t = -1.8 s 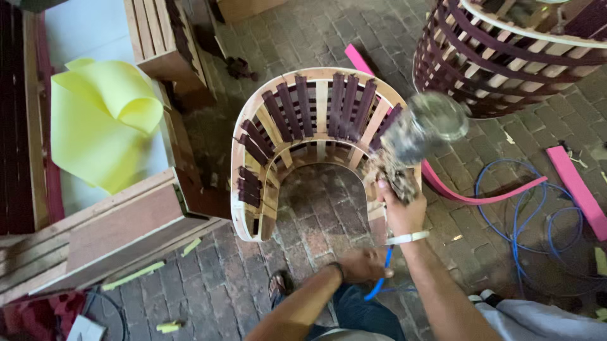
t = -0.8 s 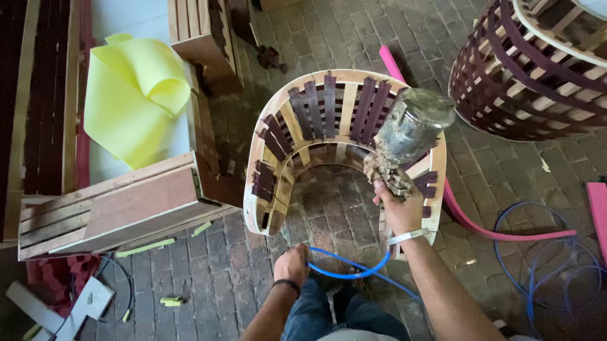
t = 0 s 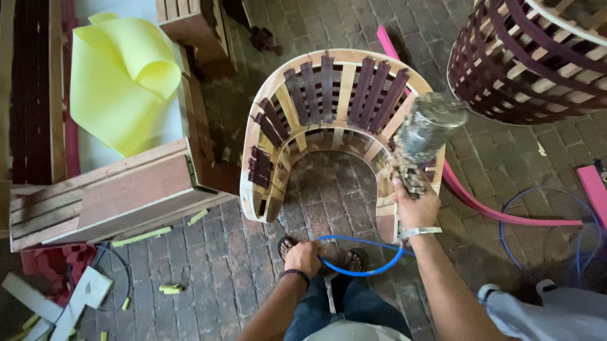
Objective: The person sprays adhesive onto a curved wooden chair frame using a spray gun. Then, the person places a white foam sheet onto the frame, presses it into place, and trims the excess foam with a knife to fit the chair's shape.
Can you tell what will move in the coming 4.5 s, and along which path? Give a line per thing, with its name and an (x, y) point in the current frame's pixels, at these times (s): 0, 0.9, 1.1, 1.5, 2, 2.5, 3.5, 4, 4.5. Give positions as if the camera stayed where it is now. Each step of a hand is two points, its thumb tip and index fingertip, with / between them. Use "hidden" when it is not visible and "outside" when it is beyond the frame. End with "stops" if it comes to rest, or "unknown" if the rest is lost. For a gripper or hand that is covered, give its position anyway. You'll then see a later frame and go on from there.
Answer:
metal spray gun with cup: (419, 144) (455, 142) (473, 146) (453, 149) (470, 157) (478, 168) (486, 174) (475, 177) (484, 189)
blue air hose: (358, 274) (361, 264) (365, 262) (369, 271) (370, 268) (377, 273) (391, 291) (389, 297) (386, 305)
left hand: (315, 253)/(322, 249) (324, 239)/(327, 234) (327, 241)/(329, 233) (329, 241)/(334, 234) (334, 247)/(335, 233) (337, 246)/(340, 237) (346, 249)/(350, 244) (348, 254)/(351, 248) (348, 273)/(345, 264)
right hand: (396, 180)/(404, 171) (412, 180)/(420, 174) (429, 180)/(443, 168) (419, 187)/(430, 175) (431, 187)/(447, 176) (439, 195)/(457, 186) (452, 214)/(468, 200) (447, 218)/(458, 216) (452, 223)/(466, 212)

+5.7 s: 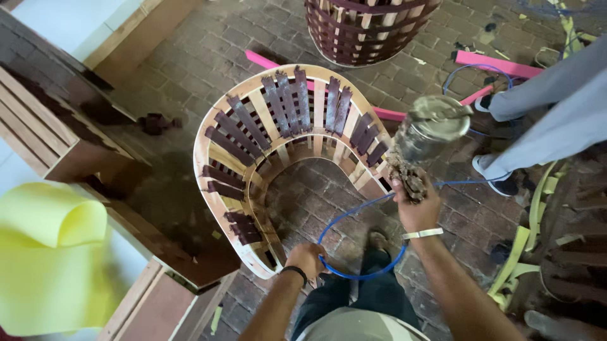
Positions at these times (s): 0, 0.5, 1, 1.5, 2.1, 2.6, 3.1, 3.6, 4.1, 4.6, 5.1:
metal spray gun with cup: (420, 147) (412, 161) (428, 161) (429, 168) (446, 200) (446, 220) (447, 221) (461, 218) (444, 195) (424, 147) (401, 105)
blue air hose: (358, 278) (360, 292) (378, 295) (380, 303) (369, 315) (364, 326) (365, 323) (370, 315) (369, 305) (370, 278) (379, 245)
left hand: (328, 272)/(323, 257) (326, 282)/(323, 269) (343, 282)/(343, 269) (346, 306)/(337, 299) (334, 314)/(326, 304) (329, 301)/(325, 295) (326, 298)/(325, 293) (334, 288)/(330, 285) (328, 283)/(327, 279) (340, 281)/(330, 279) (351, 262)/(341, 261)
right hand: (395, 181)/(409, 170) (394, 199)/(406, 193) (409, 200)/(417, 195) (411, 210)/(427, 200) (419, 231)/(432, 221) (418, 248)/(433, 245) (420, 251)/(432, 243) (424, 245)/(440, 236) (415, 228)/(427, 219) (399, 182)/(406, 174) (384, 146)/(400, 128)

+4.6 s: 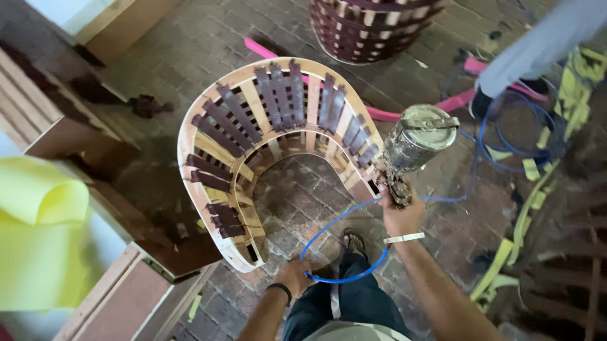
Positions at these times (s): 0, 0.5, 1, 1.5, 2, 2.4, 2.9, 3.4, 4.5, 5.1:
metal spray gun with cup: (411, 152) (391, 107) (383, 90) (336, 94) (340, 106) (349, 114) (355, 109) (339, 120) (331, 128) (327, 131)
blue air hose: (346, 280) (358, 249) (367, 236) (361, 235) (366, 242) (370, 247) (371, 249) (373, 254) stops
left hand: (317, 280)/(307, 277) (330, 263)/(320, 261) (340, 255)/(330, 256) (337, 261)/(328, 262) (343, 266)/(335, 264) (341, 271)/(335, 269) (342, 269)/(333, 268) (346, 274)/(340, 271) (346, 277)/(337, 274) (347, 278)/(337, 279)
right hand: (382, 187)/(391, 178) (371, 149)/(388, 131) (367, 132)/(370, 122) (336, 138)/(338, 123) (338, 146)/(340, 130) (346, 151)/(352, 132) (349, 153)/(350, 135) (343, 163)/(345, 144) (338, 170)/(338, 151) (335, 174)/(332, 154)

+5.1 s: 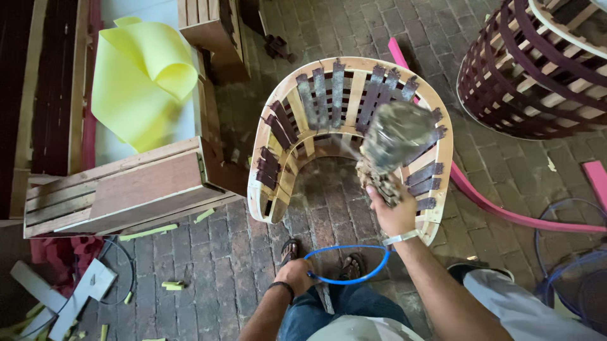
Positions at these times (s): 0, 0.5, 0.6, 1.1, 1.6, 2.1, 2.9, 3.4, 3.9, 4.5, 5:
metal spray gun with cup: (390, 152) (396, 153) (402, 153) (385, 153) (385, 151) (372, 156) (371, 164) (371, 166) (366, 166) (365, 169) (356, 175)
blue air hose: (351, 282) (354, 284) (352, 282) (349, 284) (349, 284) (347, 290) (351, 293) (354, 295) (356, 297) (358, 299) (363, 306)
right hand: (369, 190)/(380, 173) (375, 191)/(388, 176) (378, 190)/(387, 176) (366, 191)/(374, 177) (363, 190)/(370, 181) (358, 195)/(365, 184) (359, 200)/(370, 182) (358, 204)/(364, 187) (356, 207)/(362, 197) (359, 208)/(363, 204) (356, 218)/(365, 200)

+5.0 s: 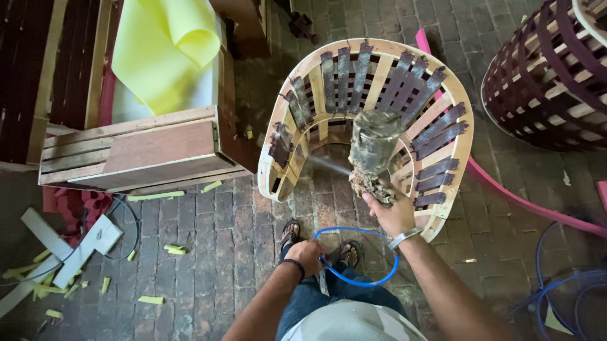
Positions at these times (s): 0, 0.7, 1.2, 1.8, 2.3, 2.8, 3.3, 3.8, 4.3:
metal spray gun with cup: (373, 156) (365, 172) (359, 181) (356, 180) (364, 175) (381, 159) (398, 147) (417, 143) (442, 146)
blue air hose: (362, 284) (363, 296) (360, 305) (355, 303) (357, 301) (352, 287) (354, 276) (357, 270) (357, 264)
left hand: (324, 265)/(322, 256) (322, 273)/(319, 265) (317, 284)/(319, 272) (313, 288)/(316, 273) (316, 286)/(316, 270) (317, 281)/(313, 265) (323, 274)/(316, 260) (322, 267)/(316, 258) (323, 264)/(317, 250)
right hand: (367, 199)/(377, 182) (360, 213)/(363, 205) (354, 219)/(361, 205) (351, 219)/(357, 205) (356, 215)/(361, 208) (369, 196)/(378, 183) (376, 187)/(381, 176) (390, 180)/(401, 169) (404, 178)/(413, 171)

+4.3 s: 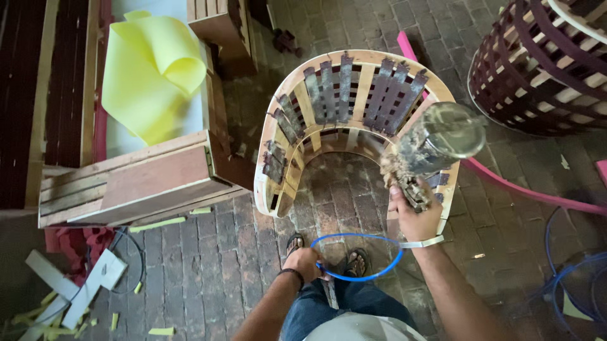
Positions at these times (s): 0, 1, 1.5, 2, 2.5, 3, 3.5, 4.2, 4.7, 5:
metal spray gun with cup: (427, 153) (486, 164) (494, 208) (456, 254) (445, 298) outside outside outside outside outside
blue air hose: (358, 279) (370, 275) (369, 289) (320, 305) (288, 322) outside outside outside outside outside
left hand: (326, 280)/(319, 267) (335, 270)/(328, 254) (330, 272)/(330, 253) (292, 285)/(298, 272) (277, 293)/(284, 279) outside outside outside outside outside
right hand: (394, 189)/(402, 181) (438, 194)/(453, 186) (449, 230)/(470, 226) (414, 261)/(427, 274) (387, 290)/(404, 292) outside outside outside outside outside

